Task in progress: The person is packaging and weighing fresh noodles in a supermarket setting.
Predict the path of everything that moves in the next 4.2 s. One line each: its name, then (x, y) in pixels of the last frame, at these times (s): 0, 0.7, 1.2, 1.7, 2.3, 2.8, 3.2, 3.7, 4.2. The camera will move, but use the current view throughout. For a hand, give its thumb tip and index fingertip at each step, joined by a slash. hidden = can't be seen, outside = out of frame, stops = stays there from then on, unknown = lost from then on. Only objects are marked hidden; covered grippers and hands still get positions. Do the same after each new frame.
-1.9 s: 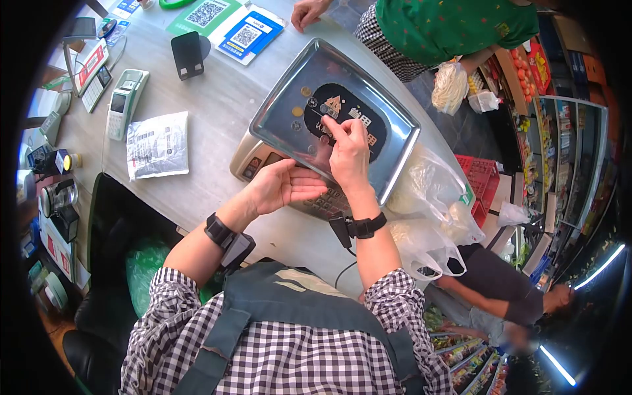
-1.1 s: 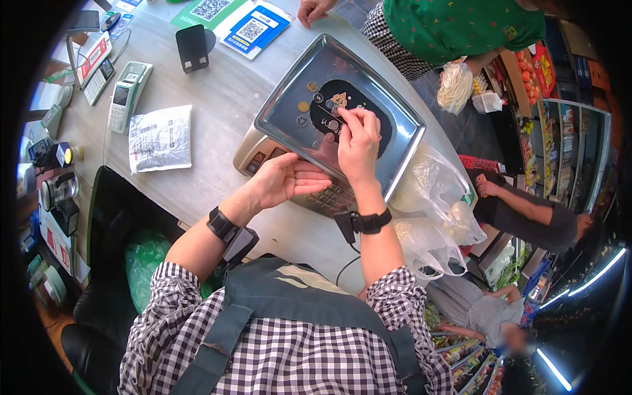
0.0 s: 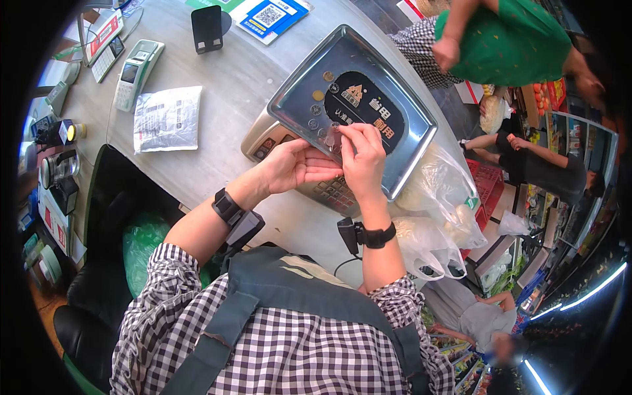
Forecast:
handful of coins: (324, 124) (309, 97) (288, 106) (283, 106) (264, 133) (198, 171) (101, 214) hidden hidden
left hand: (310, 138)/(335, 150) (282, 130)/(305, 140) (267, 111)/(295, 126) (266, 106)/(292, 115) (265, 109)/(282, 115) (193, 161)/(201, 162) (88, 210)/(93, 202) (89, 195)/(95, 186) (248, 206)/(264, 212)
right hand: (345, 139)/(343, 130) (308, 107)/(311, 91) (331, 90)/(331, 74) (289, 110)/(288, 97) (277, 134)/(271, 125) (264, 177)/(258, 171) (260, 212)/(258, 207) (273, 215)/(271, 208) (343, 159)/(341, 149)

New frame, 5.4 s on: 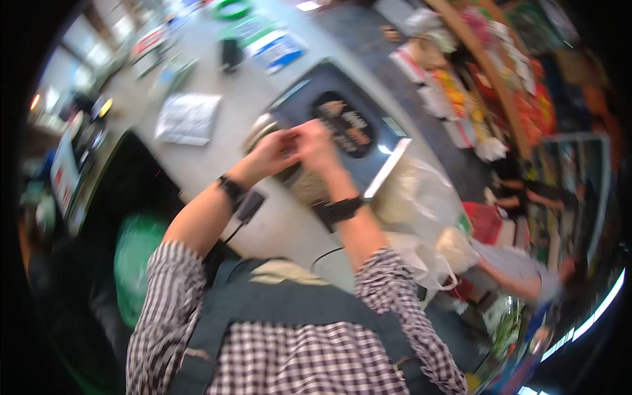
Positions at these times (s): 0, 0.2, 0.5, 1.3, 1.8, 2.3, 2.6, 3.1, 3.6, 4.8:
left hand: (274, 140)/(286, 141) (269, 145)/(277, 150) (205, 175)/(206, 187) (65, 276)/(68, 273) (40, 255)/(42, 253) (41, 256)/(42, 253) (53, 246)/(54, 243) (73, 214)/(74, 209) (67, 189)/(71, 186) outside
right hand: (283, 144)/(278, 140) (280, 165)/(274, 161) (278, 214)/(276, 212) (239, 250)/(238, 247) (212, 235)/(215, 237) (208, 234)/(212, 237) (201, 234)/(209, 237) (203, 236)/(210, 238) (218, 245)/(222, 245) (343, 298)/(343, 296)

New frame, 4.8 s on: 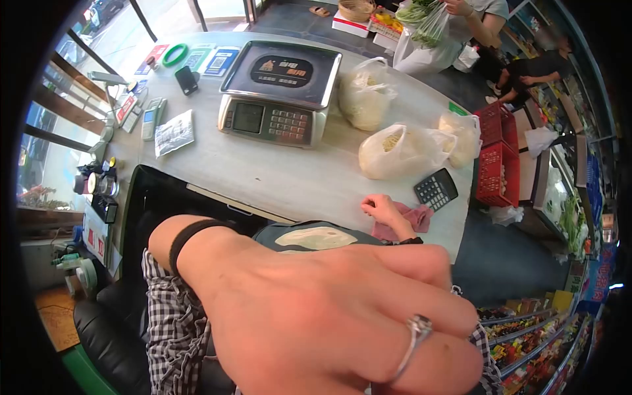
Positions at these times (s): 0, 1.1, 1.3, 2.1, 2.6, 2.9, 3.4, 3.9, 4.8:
bag of leafy lettuce: (425, 35) (425, 35) (425, 35) (425, 35) (425, 35) (237, 55) (81, 80) (143, 177) (182, 182)
left hand: outside (178, 238)/(174, 237) (182, 198)/(185, 189) (204, 208)/(208, 207) (201, 205)/(205, 206) (202, 205)/(207, 205) (178, 167)/(173, 147) (195, 172)/(189, 142) (166, 185)/(167, 184)
right hand: (362, 206)/(363, 206) (296, 143)/(292, 138) (296, 140)/(294, 135) (287, 130)/(284, 126) (310, 92)/(315, 80) (319, 52)/(339, 31) (198, 45)/(199, 38) (193, 163)/(188, 156) (295, 149)/(298, 145)

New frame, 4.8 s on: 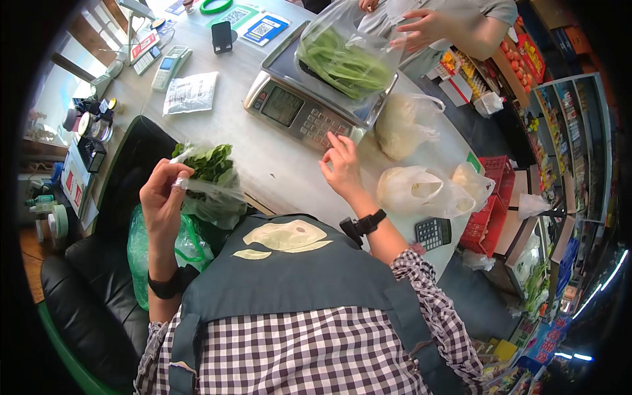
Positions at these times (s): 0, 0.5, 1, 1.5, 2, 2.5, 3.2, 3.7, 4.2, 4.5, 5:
bag of leafy lettuce: (210, 183) (239, 173) (234, 176) (235, 173) (252, 157) (250, 170) (262, 149) (288, 155) (309, 169) (305, 164) (282, 152)
left hand: (186, 178)/(187, 177) (216, 179)/(217, 178) (214, 184)/(215, 182) (217, 174)/(219, 172) (232, 161)/(232, 159) (236, 158)/(235, 158) (248, 137)/(246, 134) (338, 144)/(351, 129) (213, 77)/(212, 60) (170, 91)/(156, 84) (168, 78)/(158, 75)
right hand: (327, 163)/(332, 160) (305, 156)/(311, 152) (319, 145)/(322, 141) (331, 150)/(335, 148) (326, 146)/(330, 149) (317, 165)/(324, 169) (352, 51)/(381, 21) (289, 168)/(302, 99) (334, 160)/(339, 141) (334, 159)/(341, 144) (314, 149)/(321, 133)

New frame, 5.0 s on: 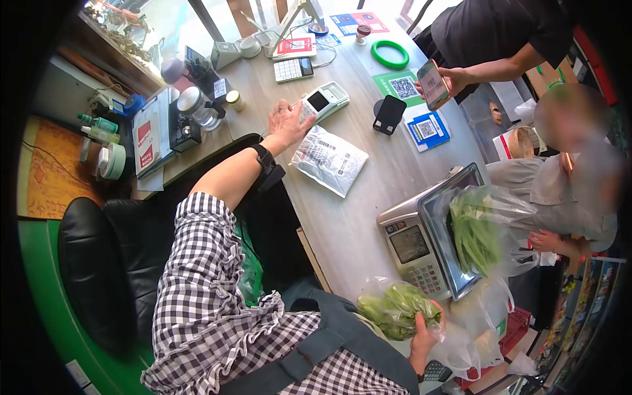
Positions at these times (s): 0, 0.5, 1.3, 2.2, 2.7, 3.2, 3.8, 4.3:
bag of leafy lettuce: (397, 309) (395, 305) (407, 312) (559, 248) (497, 243) (482, 242) (502, 251) (500, 253)
bag of long green vegetables: (480, 230) (480, 230) (480, 230) (482, 248) (479, 258) (487, 258) (493, 246) (492, 250)
left hand: (314, 121)/(302, 105) (313, 133)/(302, 111) (374, 177)/(376, 149) (505, 233)/(516, 203) (492, 255)/(516, 221) (518, 248)/(531, 227) (533, 238)/(530, 233) (518, 245)/(527, 229)
right hand: (418, 314)/(430, 304) (415, 311)/(428, 299) (422, 318)/(435, 307) (568, 296)/(569, 291) (529, 242)/(528, 240) (501, 253)/(505, 250) (422, 353)/(427, 349) (407, 356)/(414, 356)

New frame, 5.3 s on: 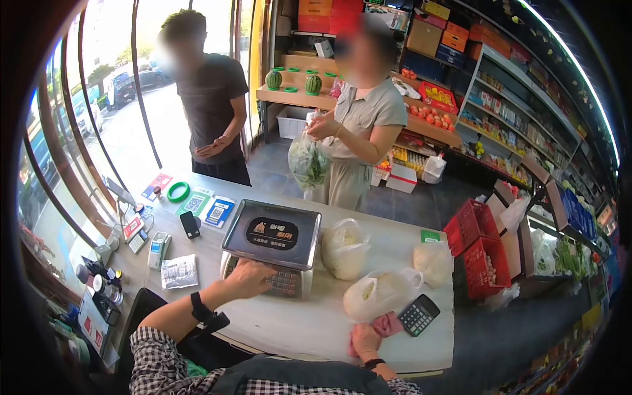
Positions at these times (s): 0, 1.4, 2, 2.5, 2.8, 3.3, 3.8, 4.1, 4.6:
pink cloth: (381, 328) (370, 334) (355, 341) stops
black calculator: (419, 315) (419, 315) (412, 316) (410, 313) (405, 311) (400, 315) stops
white bag of yellow noodles: (379, 293) (379, 293) (379, 293) (390, 292) (385, 292) (361, 303) (359, 307) (349, 301) (349, 301)
small clear plastic bag: hidden hidden hidden hidden hidden hidden (395, 327) (378, 327) (356, 323)
left hand: (269, 284)/(273, 274) (360, 343)/(360, 333) (365, 312)/(349, 299) (399, 272)/(396, 276) (373, 280)/(375, 271) (365, 305)/(358, 294) (369, 327)/(351, 308) (363, 324)/(358, 316) (339, 312)/(340, 304)
right hand: (354, 328)/(360, 329) (400, 341)/(403, 335) (429, 317)/(431, 314) (429, 308)/(427, 309) (422, 304)/(422, 304) (427, 285)/(429, 279) (399, 313)/(402, 307) (370, 313)/(371, 306) (359, 313)/(356, 304)

